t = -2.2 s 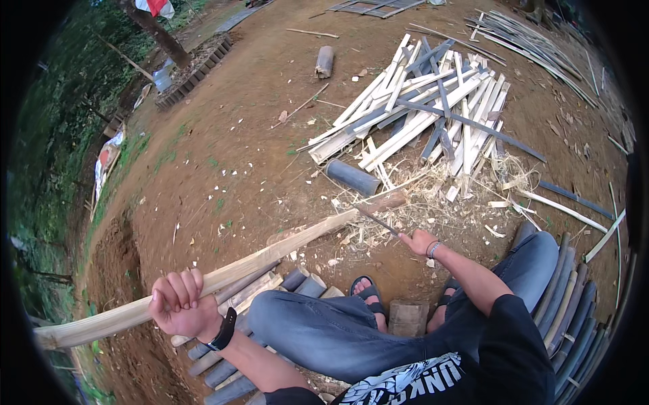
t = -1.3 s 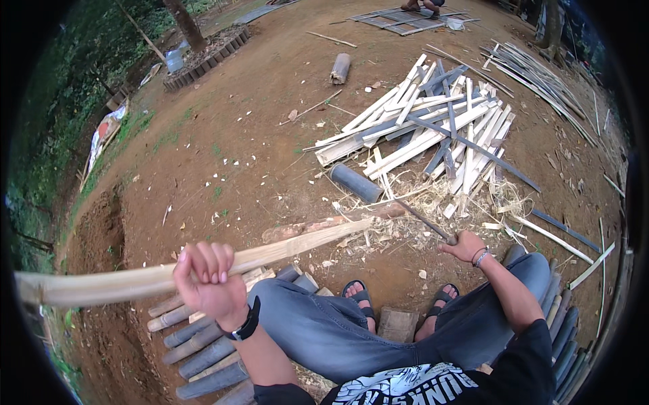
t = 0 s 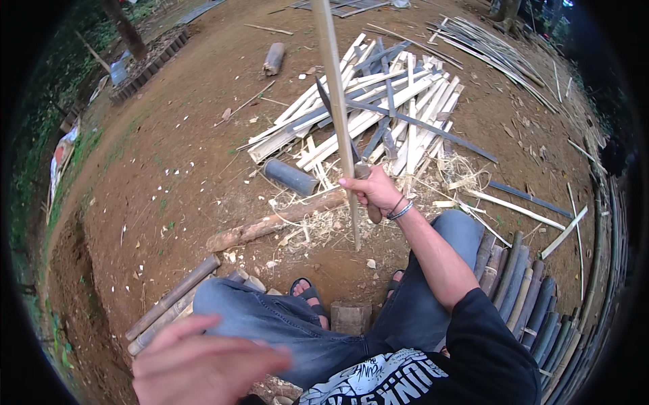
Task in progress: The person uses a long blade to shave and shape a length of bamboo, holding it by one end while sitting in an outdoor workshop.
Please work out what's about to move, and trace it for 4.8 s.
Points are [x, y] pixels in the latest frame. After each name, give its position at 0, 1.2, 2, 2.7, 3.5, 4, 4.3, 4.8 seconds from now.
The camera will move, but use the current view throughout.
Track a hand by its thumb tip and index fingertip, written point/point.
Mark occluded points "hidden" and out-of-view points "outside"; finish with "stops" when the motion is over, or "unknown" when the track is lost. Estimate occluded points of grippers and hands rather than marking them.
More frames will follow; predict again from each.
long pale bamboo strip: [340, 122] [198, 231] [194, 237] [203, 240] [207, 239] [203, 238] [202, 234] [198, 232]
machete with wooden handle: [345, 137] [347, 155] [304, 211] [290, 230] [312, 216] [315, 217] [319, 216] [324, 220]
left hand: outside/[273, 347] [123, 223]/[141, 245] [112, 242]/[132, 263] [109, 248]/[125, 266] [114, 252]/[122, 262] [114, 246]/[118, 255] [115, 240]/[121, 248] [113, 233]/[122, 243]
right hand: [341, 182]/[352, 187] [372, 198]/[387, 197] [319, 232]/[328, 260] [301, 251]/[310, 272] [315, 231]/[320, 254] [321, 234]/[328, 257] stops

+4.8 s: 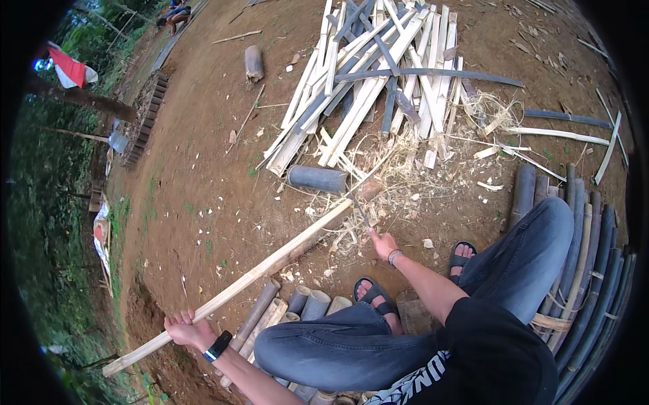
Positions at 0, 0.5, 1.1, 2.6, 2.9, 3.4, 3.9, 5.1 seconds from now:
long pale bamboo strip: [239, 286] [239, 289] [239, 287] [237, 292] [236, 287] [229, 281] [232, 277] [207, 255]
machete with wooden handle: [363, 217] [356, 222] [361, 215] [338, 196] [345, 202] [360, 211] [370, 188] [376, 187]
left hand: [165, 319]/[176, 326] [161, 320]/[177, 332] [160, 318]/[174, 327] [165, 322]/[180, 331] [159, 312]/[177, 324] [153, 302]/[174, 315] [156, 296]/[174, 309] [141, 251]/[166, 267]
right hand: [368, 229]/[378, 249] [369, 239]/[384, 255] [371, 234]/[382, 252] [354, 220]/[367, 239] [362, 228]/[376, 246] [368, 227]/[383, 244] [386, 223]/[395, 224] [388, 221]/[393, 241]

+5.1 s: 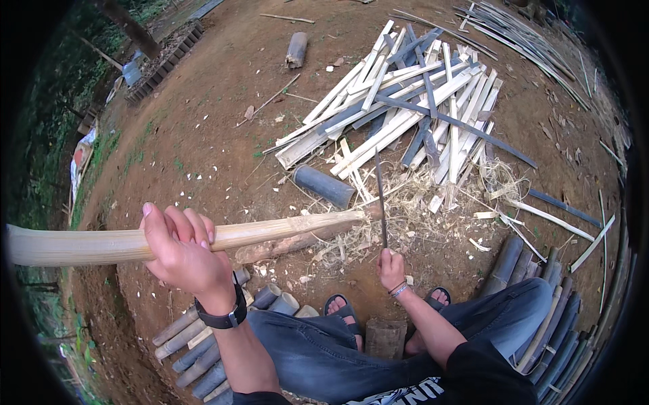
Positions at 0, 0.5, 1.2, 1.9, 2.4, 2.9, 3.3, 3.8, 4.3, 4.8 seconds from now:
long pale bamboo strip: [225, 237] [230, 243] [250, 229] [264, 222] [260, 224] [288, 200] [242, 214] [198, 244] [198, 241] [181, 242]
machete with wooden handle: [383, 213] [373, 232] [374, 229] [373, 218] [379, 219] [374, 223] [379, 228] [358, 241] [372, 236] [372, 230]
left hand: [142, 206]/[169, 235] [144, 204]/[169, 235] [150, 197]/[178, 235] [152, 186]/[178, 226] [154, 187]/[176, 228] [186, 141]/[207, 186] [269, 183]/[279, 201] [225, 219]/[235, 238] [223, 217]/[232, 235] [217, 224]/[240, 234]
right hand: [385, 248]/[381, 267] [383, 250]/[380, 272] [382, 251]/[381, 272] [384, 247]/[379, 266] [383, 244]/[378, 267] [382, 247]/[381, 268] [377, 263]/[387, 271] [361, 272]/[370, 279] [382, 262]/[388, 266] [384, 250]/[392, 267]

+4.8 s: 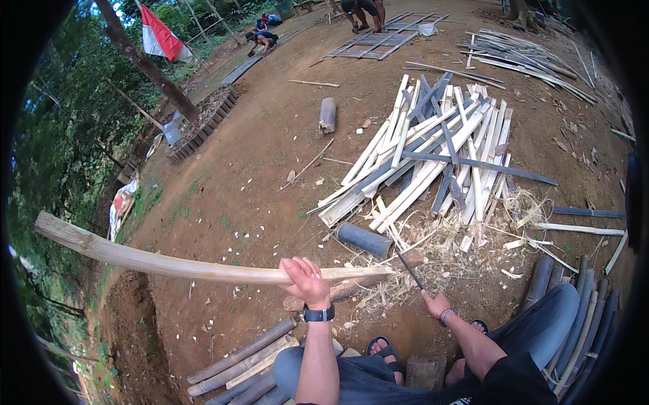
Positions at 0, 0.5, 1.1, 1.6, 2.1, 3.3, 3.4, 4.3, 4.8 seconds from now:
long pale bamboo strip: [248, 275] [264, 272] [264, 272] [278, 261] [296, 242] [300, 228] [302, 222] [293, 226] [298, 225]
machete with wooden handle: [412, 273] [418, 267] [392, 271] [403, 275] [403, 256] [415, 245] [398, 277] [410, 257] [408, 267]
left hand: [281, 262]/[299, 271] [281, 257]/[303, 271] [274, 256]/[296, 269] [296, 239]/[315, 256] [316, 223]/[329, 240] [325, 213]/[340, 233] [328, 211]/[343, 231] [321, 212]/[337, 227] [324, 211]/[338, 230]
right hand: [423, 290]/[432, 305] [430, 288]/[431, 308] [406, 294]/[408, 312] [411, 295]/[412, 312] [412, 284]/[408, 306] [417, 281]/[413, 301] [410, 291]/[410, 309] [414, 291]/[413, 310] [420, 286]/[416, 306]

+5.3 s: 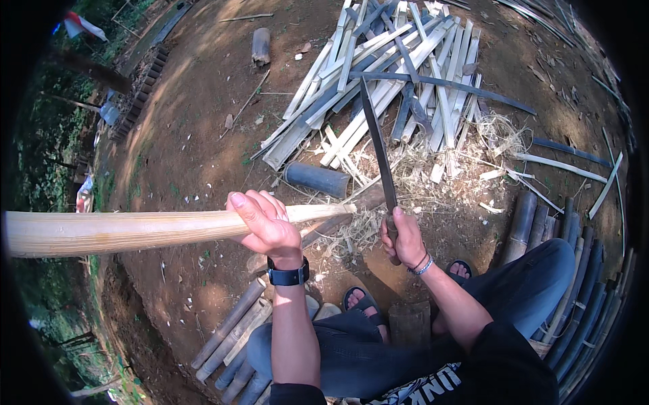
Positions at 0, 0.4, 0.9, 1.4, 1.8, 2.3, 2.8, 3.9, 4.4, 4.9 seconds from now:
long pale bamboo strip: [208, 225] [207, 232] [203, 242] [214, 211] [210, 220] [206, 214] [199, 266] [195, 261] [173, 301] [199, 287]
machete with wooden handle: [382, 162] [361, 213] [402, 177] [363, 224] [363, 215] [366, 228] [391, 202] [369, 226] [381, 224] [424, 193]
left hand: [231, 193]/[252, 206] [233, 206]/[255, 218] [226, 211]/[250, 223] [250, 181]/[274, 202] [243, 187]/[266, 205] [236, 188]/[259, 205] [183, 253]/[205, 262] [189, 243]/[210, 241] [142, 291]/[166, 295] [199, 266]/[224, 276]
right hand: [397, 210]/[387, 237] [371, 249]/[378, 265] [395, 229]/[387, 251] [378, 247]/[376, 269] [378, 241]/[379, 263] [379, 252]/[384, 270] [399, 229]/[403, 256] [380, 246]/[391, 261] [391, 249]/[408, 264] [428, 232]/[437, 231]

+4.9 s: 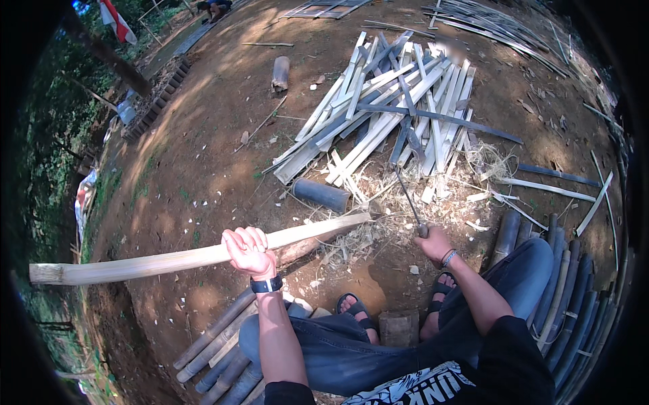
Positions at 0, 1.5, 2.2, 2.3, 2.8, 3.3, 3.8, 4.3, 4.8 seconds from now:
long pale bamboo strip: [215, 254] [239, 249] [255, 243] [258, 241] [257, 243] [249, 242] [231, 249] [228, 238] [225, 240]
machete with wooden handle: [412, 206] [337, 235] [356, 234] [353, 233] [351, 232] [358, 235] [357, 240] [351, 242] [344, 235]
left hand: [219, 235]/[239, 248] [191, 251]/[224, 261] [193, 245]/[223, 261] [196, 245]/[224, 263] [196, 242]/[222, 263] [190, 235]/[214, 256] [186, 239]/[209, 256] [189, 228]/[213, 244] [190, 228]/[213, 246]
right hand: [415, 239]/[423, 239] [359, 262]/[368, 272] [368, 254]/[372, 274] [369, 256]/[373, 276] [362, 254]/[361, 272] [362, 259]/[364, 278] [361, 257]/[362, 273] [360, 258]/[362, 277] [356, 255]/[362, 275]

